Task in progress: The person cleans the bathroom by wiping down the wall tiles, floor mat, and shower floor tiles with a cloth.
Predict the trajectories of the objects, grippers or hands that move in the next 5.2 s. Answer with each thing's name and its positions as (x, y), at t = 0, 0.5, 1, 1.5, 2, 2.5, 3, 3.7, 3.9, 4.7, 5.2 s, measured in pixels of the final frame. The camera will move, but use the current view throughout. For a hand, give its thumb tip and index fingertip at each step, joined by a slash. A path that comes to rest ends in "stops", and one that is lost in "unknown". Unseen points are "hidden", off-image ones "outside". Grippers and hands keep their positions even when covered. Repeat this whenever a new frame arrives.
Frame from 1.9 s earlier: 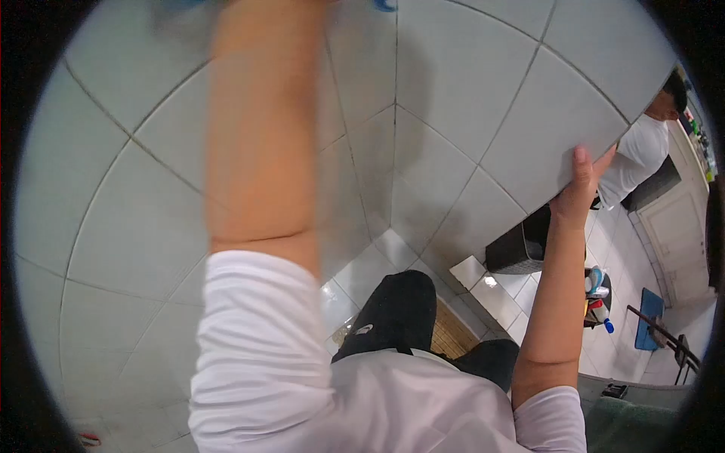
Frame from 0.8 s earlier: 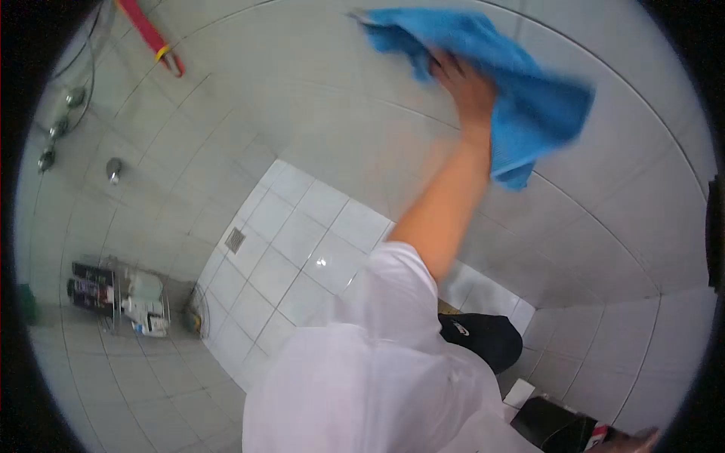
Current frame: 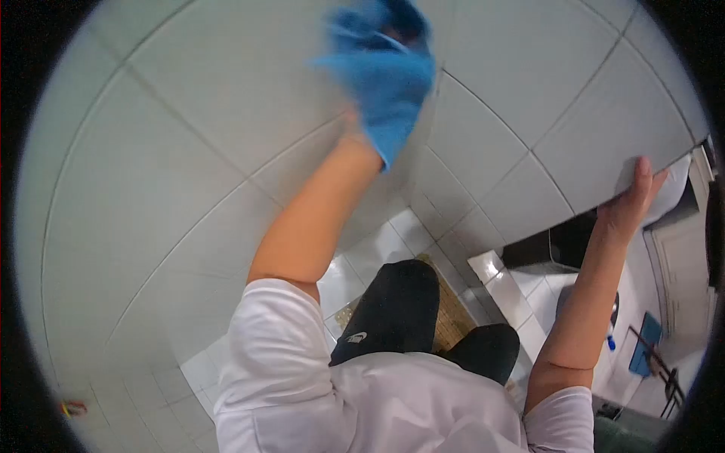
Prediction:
blue cleaning cloth: (383, 70) (402, 168) (565, 103) (436, 190) (424, 193) (435, 229) (450, 246) hidden (279, 9) (297, 18) (418, 217)
left hand: (397, 114)/(408, 92) (386, 189)/(391, 180) (514, 80)/(499, 54) (471, 178)/(463, 169) (446, 171)/(442, 168) (427, 202)/(434, 203) (451, 222)/(462, 224) outside (362, 21)/outside (323, 23)/outside (424, 215)/(421, 207)
right hand: (639, 154)/(656, 140) (641, 164)/(656, 147) (641, 167)/(656, 153) (580, 170)/(610, 154) (581, 169)/(603, 153) (590, 176)/(598, 155) (592, 184)/(596, 163) (589, 185)/(615, 163) (587, 184)/(601, 160) (583, 187)/(590, 165) (526, 329)/(532, 313)

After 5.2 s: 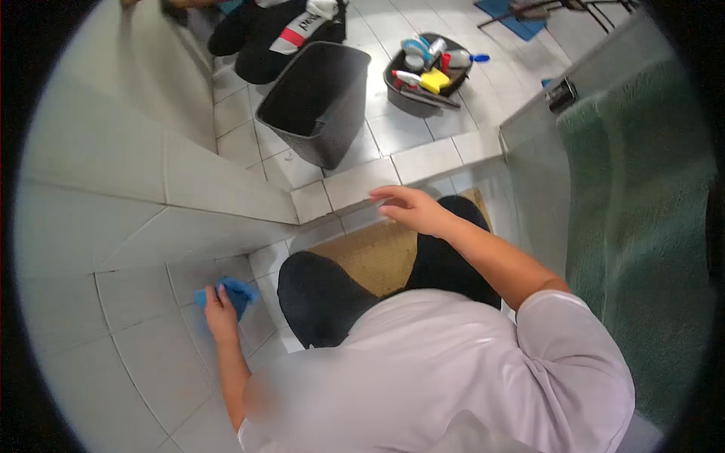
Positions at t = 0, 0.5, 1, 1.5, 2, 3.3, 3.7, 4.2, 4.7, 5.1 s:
blue cleaning cloth: (230, 297) (387, 127) (494, 128) (491, 136) (490, 316) outside outside outside (583, 372) (567, 438)
left hand: (227, 291)/(222, 289) (340, 225)/(335, 198) (338, 256)/(334, 239) (350, 242)/(348, 229) (410, 182)/(417, 170) outside/(372, 448) outside (402, 327)/(406, 270) unknown
right hand: (377, 215)/(361, 198) (395, 153)/(393, 140) (467, 121)/(484, 121) (478, 147)/(488, 139) (492, 302)/(500, 300) outside outside outside (591, 392)/(596, 374) (572, 435)/(576, 420)

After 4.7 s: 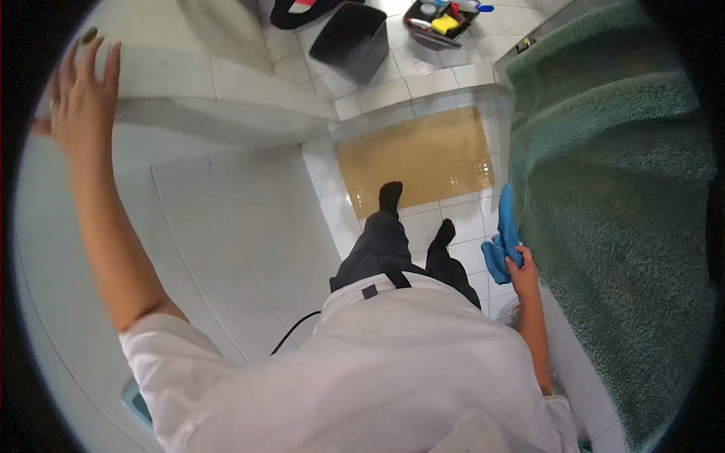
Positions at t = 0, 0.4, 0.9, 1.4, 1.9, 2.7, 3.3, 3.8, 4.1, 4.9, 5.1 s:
blue cleaning cloth: (503, 240) (511, 317) (481, 245) (466, 221) (406, 134) (400, 115) (330, 200) (309, 152) (318, 151) (405, 113) (449, 101)
left hand: (115, 52)/(103, 35) (121, 42)/(105, 44) (119, 36)/(109, 42) (274, 168)/(270, 150) (258, 287)/(255, 281) (265, 327)/(255, 330) (278, 333)/(268, 338) (275, 338)/(266, 346) (270, 329)/(260, 332) (280, 260)/(274, 252) (294, 237)/(291, 231)
right hand: (508, 258)/(516, 248) (515, 315)/(521, 305) (496, 261)/(497, 247) (472, 217)/(468, 206) (418, 139)/(414, 132) (400, 122)/(400, 111) (335, 214)/(328, 213) (318, 171)/(311, 168) (328, 154)/(322, 150) (410, 117)/(411, 113) (450, 104)/(452, 101)

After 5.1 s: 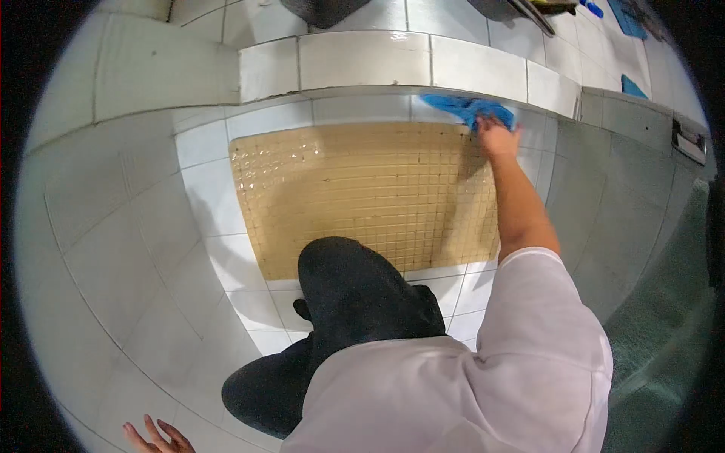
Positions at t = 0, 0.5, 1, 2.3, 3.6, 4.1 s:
blue cleaning cloth: (476, 111) (546, 155) (532, 199) (337, 141) (239, 233) (442, 154)
left hand: (156, 421)/(147, 416) (182, 400)/(171, 387) (171, 385)/(160, 368) (211, 349)/(207, 339) (215, 304)/(210, 288) (279, 231)/(270, 205)
right hand: (478, 118)/(479, 112) (538, 153)/(549, 162) (511, 185)/(522, 184) (312, 178)/(304, 163) (250, 228)/(245, 211) (437, 158)/(433, 144)

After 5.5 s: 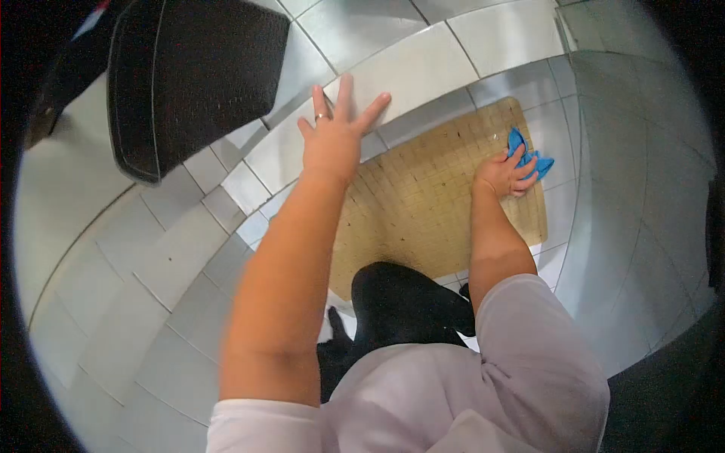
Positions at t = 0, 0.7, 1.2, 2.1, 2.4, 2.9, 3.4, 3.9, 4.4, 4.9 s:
blue cleaning cloth: (528, 157) (526, 158) (454, 200) (527, 194) (473, 178) (521, 236) (471, 235) (434, 271) (469, 266) hidden
left hand: (343, 132)/(384, 95) (356, 137)/(383, 103) (350, 131)/(382, 98) (396, 209)/(427, 165) (396, 215)/(422, 163) (398, 217)/(423, 165) (399, 214)/(423, 164) (346, 225)/(355, 201) (164, 184)/(160, 169) unknown
right hand: (506, 148)/(522, 143) (507, 149)/(522, 144) (437, 217)/(443, 208) (515, 193)/(533, 191) (484, 195)/(486, 182) (515, 239)/(530, 232) (478, 253)/(482, 241) (433, 283)/(429, 271) (471, 279)/(485, 241) unknown

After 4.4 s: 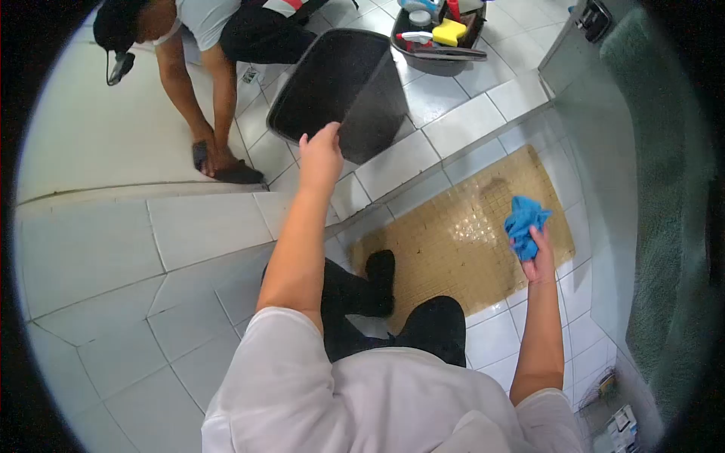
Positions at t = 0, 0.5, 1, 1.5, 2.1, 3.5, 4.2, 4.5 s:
blue cleaning cloth: (526, 225) (343, 32) (281, 54) (328, 68) (495, 262) hidden (538, 312) (527, 305)
left hand: (334, 135)/(335, 125) (335, 21)/(341, 14) (272, 28)/(293, 21) (314, 54)/(327, 45) (502, 260)/(511, 262) unknown
right hand: (530, 226)/(531, 209) (341, 6)/(335, 20) (285, 69)/(293, 66) (307, 94)/(304, 82) (488, 269)/(478, 252) unknown

